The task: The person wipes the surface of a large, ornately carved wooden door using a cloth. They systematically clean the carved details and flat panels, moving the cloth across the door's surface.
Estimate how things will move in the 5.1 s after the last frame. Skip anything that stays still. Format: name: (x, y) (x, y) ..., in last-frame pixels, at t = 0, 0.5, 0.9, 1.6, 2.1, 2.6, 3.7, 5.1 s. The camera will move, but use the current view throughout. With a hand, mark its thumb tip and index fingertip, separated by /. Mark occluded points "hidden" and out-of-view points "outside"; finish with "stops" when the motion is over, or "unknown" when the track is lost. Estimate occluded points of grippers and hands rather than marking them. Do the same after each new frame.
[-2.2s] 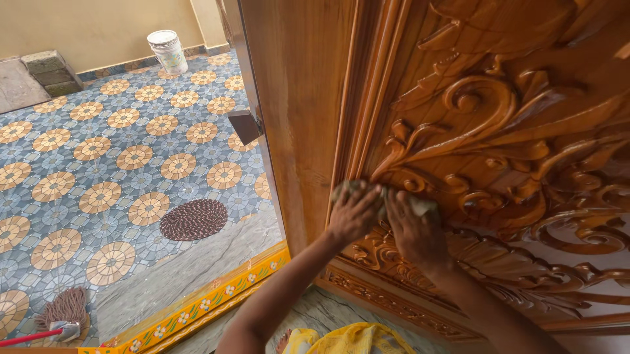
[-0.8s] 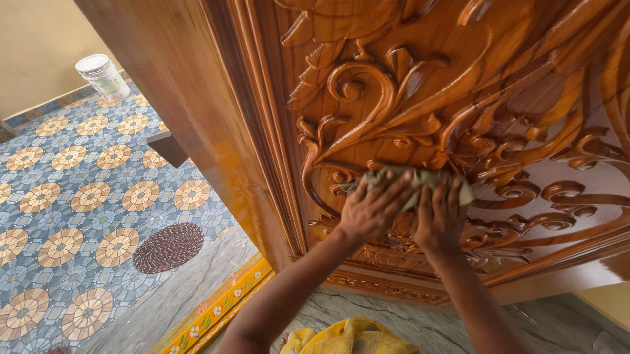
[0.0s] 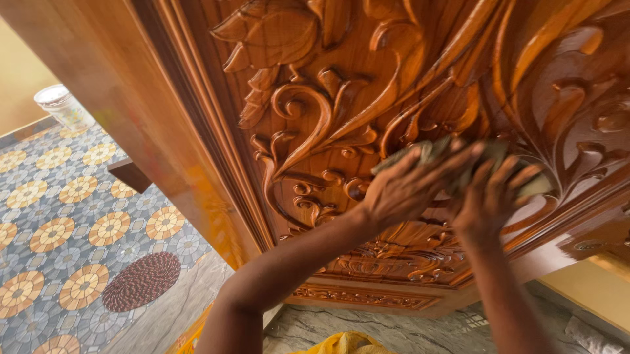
grey-green cleaning cloth: (465, 165) (524, 103) (463, 217) outside (567, 155) (504, 242) (337, 232) (304, 235)
left hand: (447, 186)/(478, 166) (483, 139)/(532, 101) (448, 242)/(468, 223) (552, 146)/(601, 91) (508, 200)/(542, 173) (471, 263)/(497, 249) (304, 252)/(315, 238) (302, 259)/(294, 237)
right hand: (448, 188)/(490, 154) (513, 123)/(532, 94) (457, 232)/(475, 219) (629, 112)/outside (547, 177)/(598, 154) (496, 243)/(528, 236) (327, 245)/(347, 229) (310, 251)/(308, 236)

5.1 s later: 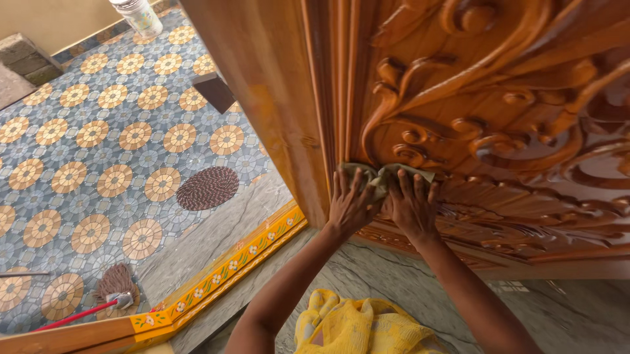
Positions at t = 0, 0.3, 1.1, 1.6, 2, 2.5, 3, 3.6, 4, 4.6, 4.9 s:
grey-green cleaning cloth: (385, 178) (410, 206) (510, 222) outside outside (528, 243) (397, 201) (438, 206) (444, 213) (469, 251) (534, 207)
left hand: (377, 203)/(373, 177) (396, 224)/(401, 205) (487, 244)/(504, 221) outside (597, 268)/outside (485, 254)/(512, 244) (375, 217)/(385, 202) (421, 213)/(412, 189) (398, 207)/(411, 190) (427, 220)/(437, 208) (479, 188)/(485, 168)
right hand: (387, 196)/(390, 180) (412, 223)/(416, 208) (502, 231)/(515, 225) outside outside (503, 250)/(552, 245) (397, 222)/(406, 201) (478, 231)/(476, 218) (494, 217)/(512, 221) (520, 251)/(528, 249) (597, 225)/(609, 214)

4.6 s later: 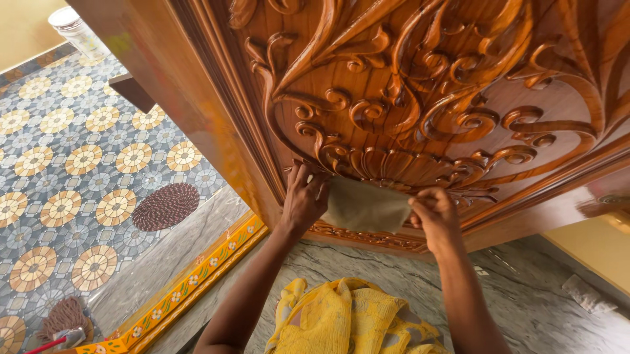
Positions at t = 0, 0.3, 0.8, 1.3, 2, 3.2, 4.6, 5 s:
grey-green cleaning cloth: (366, 205) (401, 157) (379, 192) (455, 157) (377, 195) (422, 214) (296, 174) (366, 182)
left hand: (324, 182)/(328, 169) (364, 151)/(363, 134) (363, 208)/(374, 189) (425, 177)/(455, 167) (363, 208)/(381, 201) (400, 224)/(422, 217) (293, 189)/(295, 172) (358, 202)/(369, 181)
right hand: (411, 201)/(417, 198) (442, 162)/(446, 151) (380, 207)/(388, 191) (463, 165)/(484, 149) (377, 212)/(396, 195) (425, 226)/(446, 216) (314, 193)/(315, 181) (391, 184)/(394, 181)

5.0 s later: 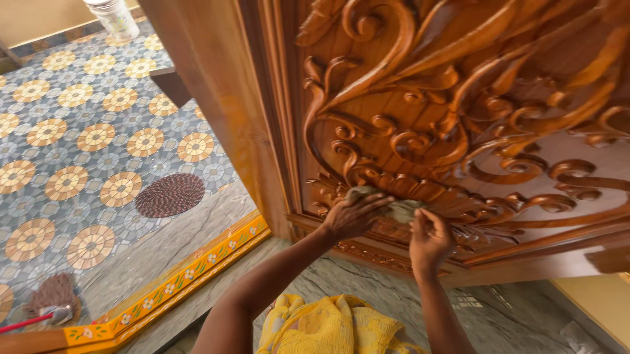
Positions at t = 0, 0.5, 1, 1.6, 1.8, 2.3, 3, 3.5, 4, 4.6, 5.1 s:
grey-green cleaning cloth: (390, 205) (443, 198) (346, 150) (470, 198) (500, 205) (376, 175) (299, 171) outside (228, 67) (269, 178) (241, 10)
left hand: (377, 222)/(392, 203) (405, 214)/(435, 204) (329, 170)/(334, 149) (434, 213)/(460, 201) (454, 220)/(488, 214) (351, 196)/(361, 183) (299, 193)/(298, 175) (228, 25)/outside (230, 91)/(216, 56) (278, 195)/(262, 171) (238, 109)/(213, 86)
right hand: (418, 212)/(421, 209) (458, 210)/(477, 201) (361, 171)/(373, 155) (506, 216)/(497, 201) (511, 222)/(521, 205) (359, 192)/(377, 171) (305, 197)/(300, 172) outside (251, 108)/(234, 52) (294, 182)/(281, 172) outside

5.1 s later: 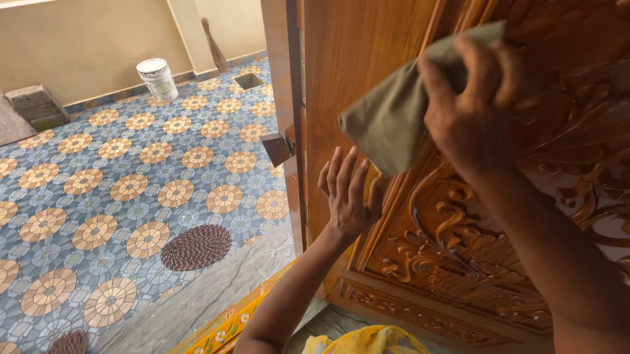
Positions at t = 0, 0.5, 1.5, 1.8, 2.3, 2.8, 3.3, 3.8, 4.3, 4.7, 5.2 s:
grey-green cleaning cloth: (408, 103) (388, 114) outside outside outside outside outside outside (589, 325) outside outside
left hand: (376, 181)/(364, 161) (370, 113)/(350, 72) outside outside outside outside outside outside (554, 330)/(587, 319) (585, 305)/(621, 297) outside
right hand: (443, 86)/(430, 69) (383, 150)/(391, 105) outside outside outside outside outside outside (550, 329)/(582, 321) (602, 287)/(629, 279) outside

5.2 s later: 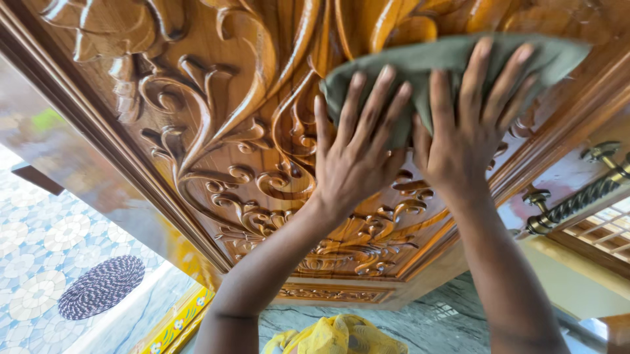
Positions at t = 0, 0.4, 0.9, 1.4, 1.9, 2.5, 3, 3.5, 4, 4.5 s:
grey-green cleaning cloth: (438, 79) (406, 164) (303, 72) (55, 64) (155, 198) (225, 261) (168, 152) (181, 132) (271, 237) (295, 234)
left hand: (399, 145)/(406, 98) (366, 194)/(376, 166) (256, 127)/(252, 92) (49, 109)/(6, 66) (172, 220)/(124, 197) (229, 279)/(215, 263) (154, 184)/(129, 151) (185, 157)/(153, 123) (268, 253)/(262, 234) (296, 253)/(286, 232)
right hand: (418, 112)/(437, 71) (376, 183)/(397, 161) (270, 110)/(291, 55) (66, 103)/(42, 38) (162, 213)/(142, 195) (230, 281)/(213, 263) (208, 167)/(171, 142) (200, 168)/(186, 133) (279, 254)/(265, 241) (310, 241)/(293, 230)

